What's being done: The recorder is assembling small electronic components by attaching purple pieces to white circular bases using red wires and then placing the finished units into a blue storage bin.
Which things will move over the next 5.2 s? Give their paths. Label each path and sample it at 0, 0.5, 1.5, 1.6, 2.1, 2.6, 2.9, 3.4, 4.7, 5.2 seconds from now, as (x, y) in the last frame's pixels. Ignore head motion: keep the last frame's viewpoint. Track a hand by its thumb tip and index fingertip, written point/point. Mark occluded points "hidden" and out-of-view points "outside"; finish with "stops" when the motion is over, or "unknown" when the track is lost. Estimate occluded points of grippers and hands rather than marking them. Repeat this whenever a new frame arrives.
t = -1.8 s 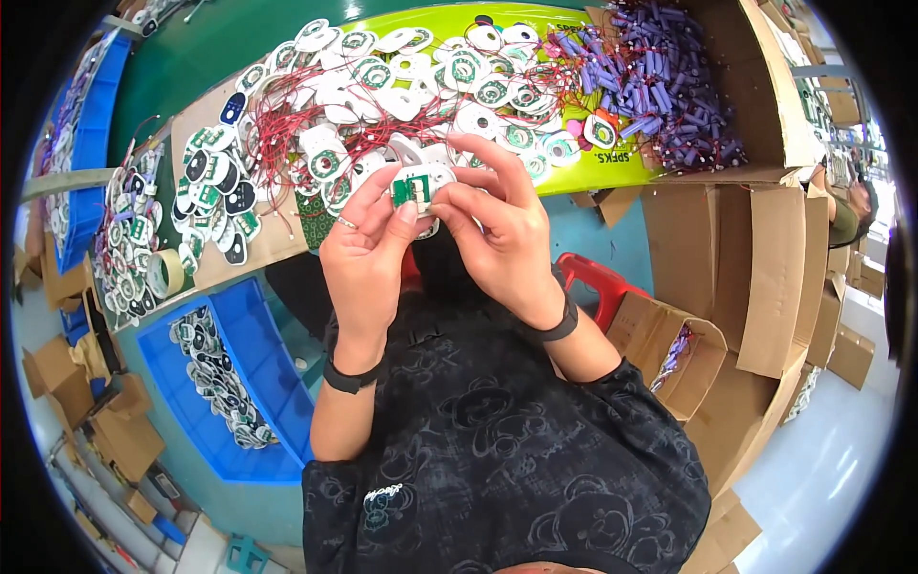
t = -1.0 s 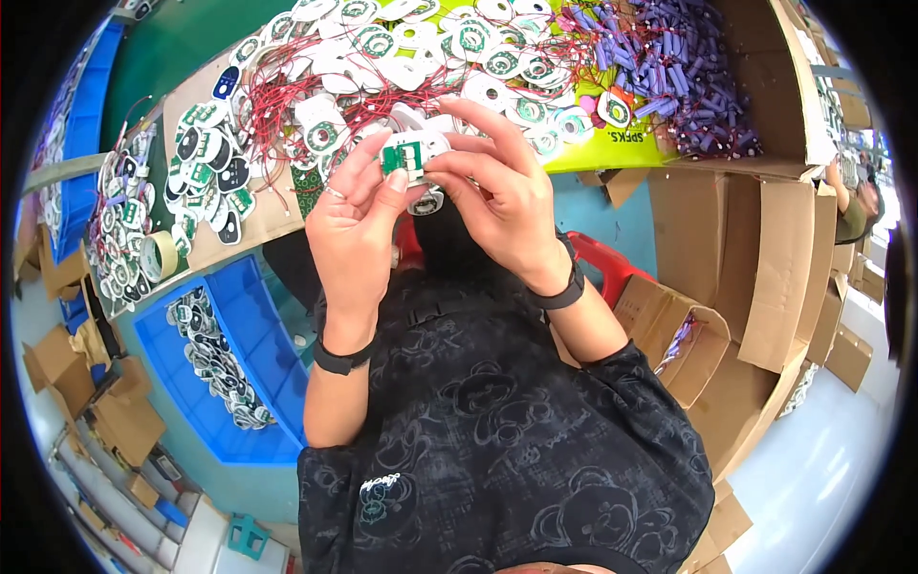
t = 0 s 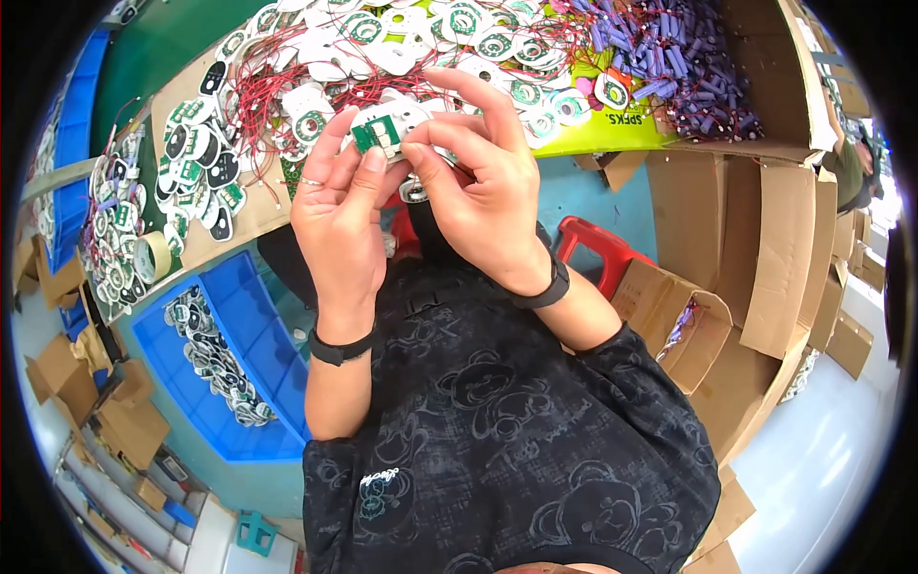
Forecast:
white oval base with green circuit board: (387, 131) (383, 129) (368, 131) (370, 129) (379, 150) (397, 202) (393, 224) (439, 222) (526, 140) (572, 162)
purple battery with wire: hidden hidden hidden hidden hidden hidden hidden (461, 196) (554, 195) (552, 218)
white LED disc with red wire: (612, 90) (612, 90) (612, 90) (612, 90) (612, 90) (612, 90) (612, 90) (612, 90) (637, 173) hidden
left hand: (374, 153)/(354, 110) (368, 150)/(343, 107) (357, 149)/(338, 112) (355, 150)/(337, 112) (367, 164)/(352, 123) (393, 215)/(373, 174) (388, 240)/(365, 201) (418, 224)/(417, 187) (530, 148)/(534, 123) (561, 142)/(575, 144)
right hand: (414, 149)/(414, 136) (407, 148)/(404, 136) (401, 146)/(394, 136) (400, 147)/(393, 135) (409, 163)/(404, 157) (429, 220)/(424, 212) (430, 241)/(421, 229) (563, 158)/(563, 135) (635, 133)/(635, 129) (575, 195)/(592, 150)

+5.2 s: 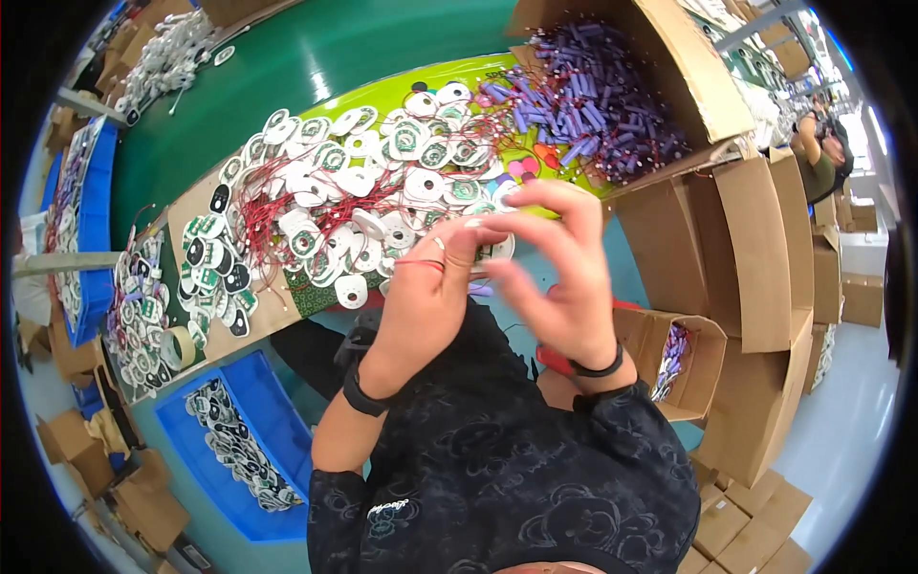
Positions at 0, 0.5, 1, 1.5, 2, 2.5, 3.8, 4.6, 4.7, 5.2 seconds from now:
white oval base with green circuit board: (488, 244) (427, 285) (427, 307) (425, 311) (423, 300) (418, 295) outside (324, 55) stops
purple battery with wire: (480, 290) hidden hidden hidden hidden hidden (348, 15) (361, 38) stops
white LED disc with red wire: hidden hidden hidden hidden hidden hidden (389, 45) (386, 16) stops
left hand: (472, 232)/(492, 229) (449, 322)/(443, 285) (422, 304)/(427, 294) (413, 297)/(422, 290) (407, 297)/(406, 277) (406, 295)/(400, 272) outside (237, 124)/(234, 113) (209, 174)/(206, 163) (235, 197)/(222, 197)
right hand: (488, 269)/(488, 233) (493, 314)/(488, 302) (445, 312)/(442, 302) (439, 303)/(435, 293) (440, 293)/(437, 286) (432, 290)/(430, 285) (444, 308)/(432, 300) (416, 312)/(404, 304) (414, 321)/(400, 315) (396, 346)/(380, 341)

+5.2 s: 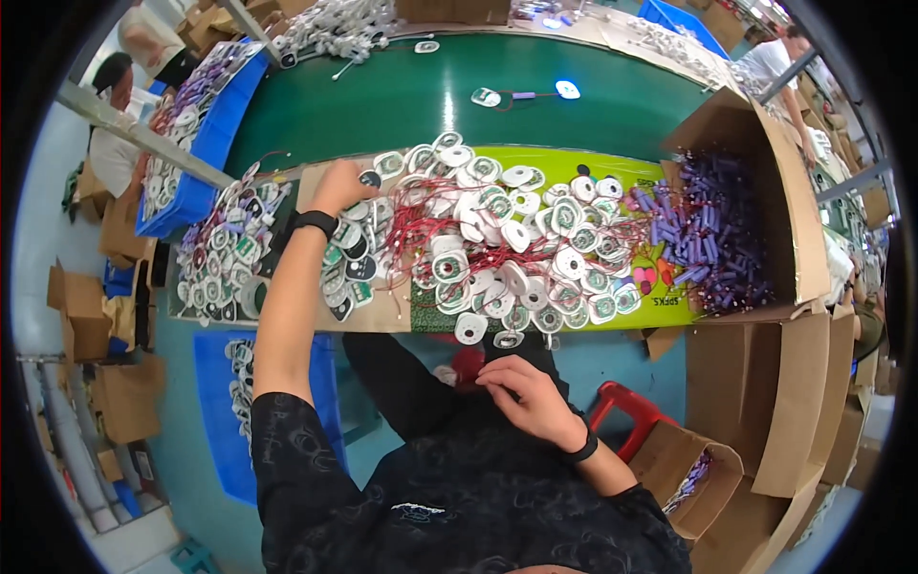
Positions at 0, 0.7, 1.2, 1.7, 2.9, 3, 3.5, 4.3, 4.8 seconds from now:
white oval base with green circuit board: (370, 179) (447, 322) (486, 332) (508, 357) (553, 396) (569, 387) (613, 359) (580, 362) (571, 380)
white LED disc with red wire: (625, 298) (625, 298) (625, 298) (625, 298) (632, 333) (631, 352) (626, 405) hidden hidden
left hand: (374, 189)/(360, 183) (415, 311)/(435, 307) (488, 330)/(483, 303) (501, 359)/(506, 338) (577, 375)/(582, 371) (610, 358)/(604, 350) (646, 316)/(647, 337) (617, 362)/(609, 348) (600, 359)/(592, 362)
right hand: (494, 389)/(484, 381) (470, 303)/(451, 276) (498, 344)/(502, 314) (605, 323)/(608, 303) (658, 321)/(659, 318) (659, 343)/(654, 342) (638, 399)/(634, 390) (630, 366)/(632, 344) (602, 368)/(609, 361)

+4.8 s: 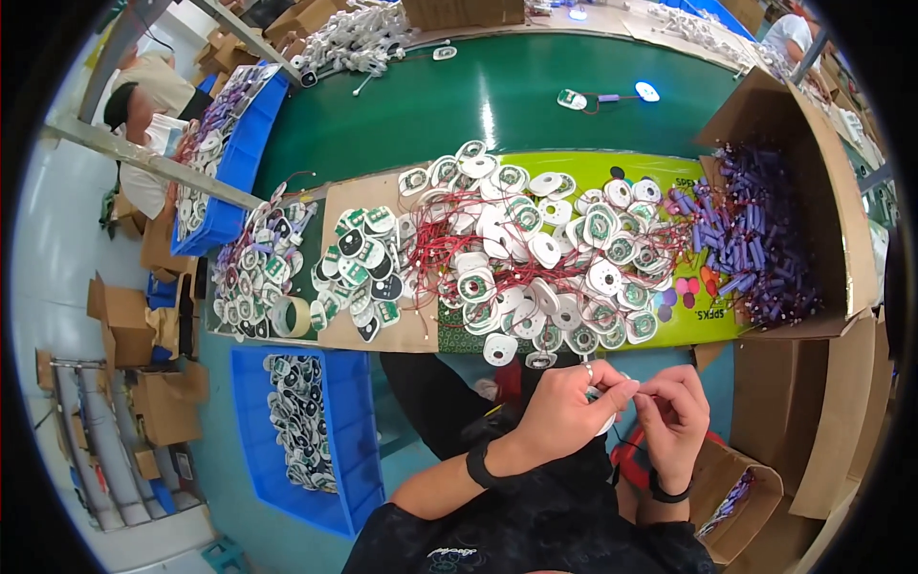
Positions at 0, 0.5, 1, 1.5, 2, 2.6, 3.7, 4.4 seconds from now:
white oval base with green circuit board: (602, 409) (582, 388) (595, 367) (596, 357) (591, 350) (591, 354) (601, 349) (598, 410)
white LED disc with red wire: hidden hidden hidden hidden hidden hidden (633, 362) (623, 395)
left hand: (632, 390)/(625, 391) (578, 375)/(583, 344) (590, 365)/(592, 341) (595, 368)/(596, 363) (581, 355)/(582, 324) (581, 354)/(583, 324) (587, 352)/(592, 317) (587, 411)/(592, 389)
right hand: (635, 397)/(643, 391) (626, 380)/(626, 375) (611, 378)/(611, 373) (610, 375)/(618, 365) (615, 368)/(621, 362) (606, 360)/(610, 354) (655, 339)/(636, 330) (701, 253)/(706, 244)

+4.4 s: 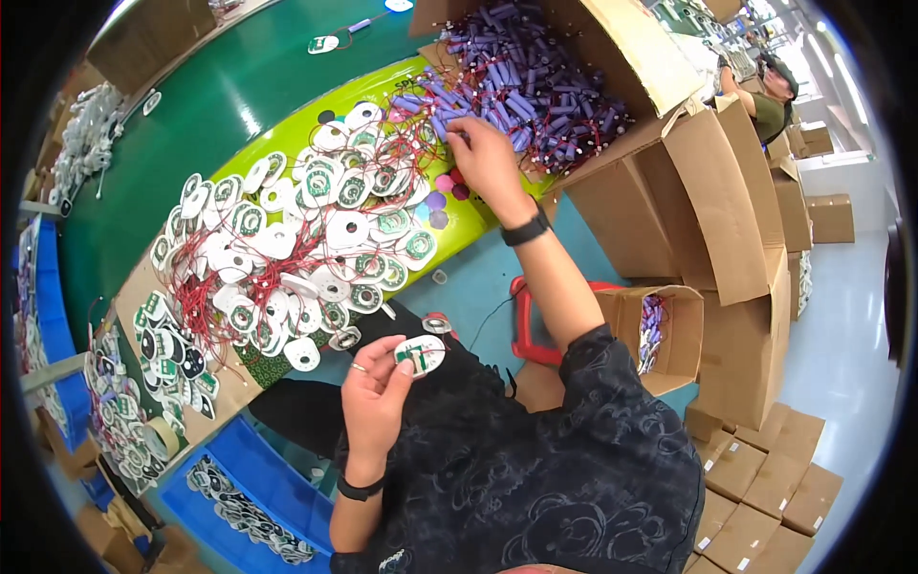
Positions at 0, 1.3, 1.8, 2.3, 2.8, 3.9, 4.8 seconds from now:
white oval base with green circuit board: (419, 354) (390, 319) (371, 314) (343, 321) hidden (337, 309) (330, 310)
purple battery with wire: (440, 129) (477, 172) hidden hidden hidden hidden hidden
left hand: (407, 363)/(400, 338) (377, 331)/(389, 313) (360, 318)/(365, 303) (360, 340)/(350, 323) (355, 328)/(349, 317) (328, 321)/(321, 293) (323, 320)/(308, 292)
right hand: (450, 139)/(453, 127) (464, 181)/(451, 145) (403, 322)/(380, 284) (393, 319)/(387, 310) (376, 317)/(363, 312) (371, 315)/(360, 307) (360, 318)/(347, 313)

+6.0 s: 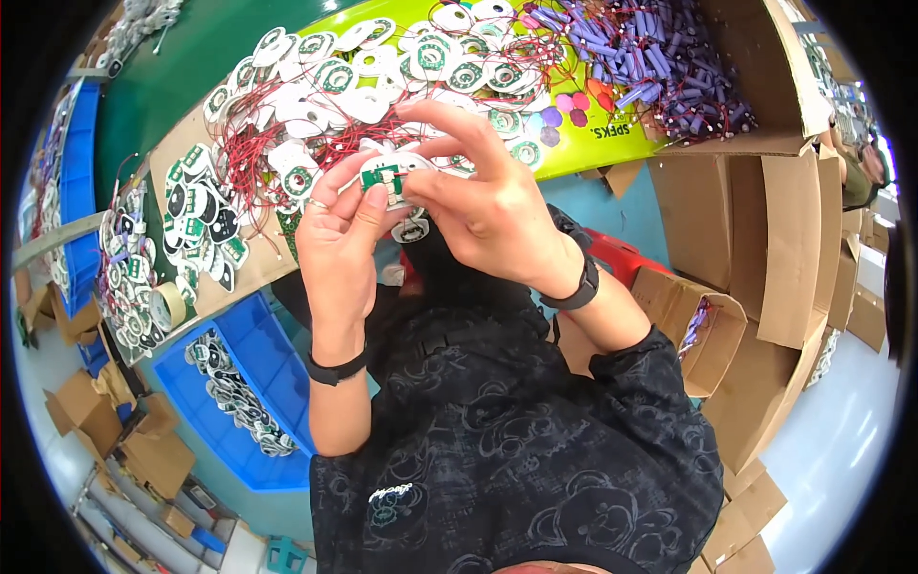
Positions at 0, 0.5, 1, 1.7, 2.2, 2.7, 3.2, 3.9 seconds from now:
white oval base with green circuit board: (394, 178) (380, 171) (461, 44) outside outside outside stops
purple battery with wire: hidden hidden (536, 166) outside outside stops
white oval base with green circuit board: (197, 159) (197, 159) (197, 159) (197, 159) (197, 159) (197, 159) (196, 160) (303, 308)
left hand: (379, 187)/(368, 151) (368, 181)/(354, 148) (433, 75)/(416, 11) unknown
right hand: (422, 196)/(413, 188) (409, 190)/(401, 179) (548, 127)/(539, 96) (452, 266)/(439, 258) (445, 258)/(433, 249) (438, 285)/(426, 277) (410, 321)/(398, 315) (437, 235)/(421, 224)

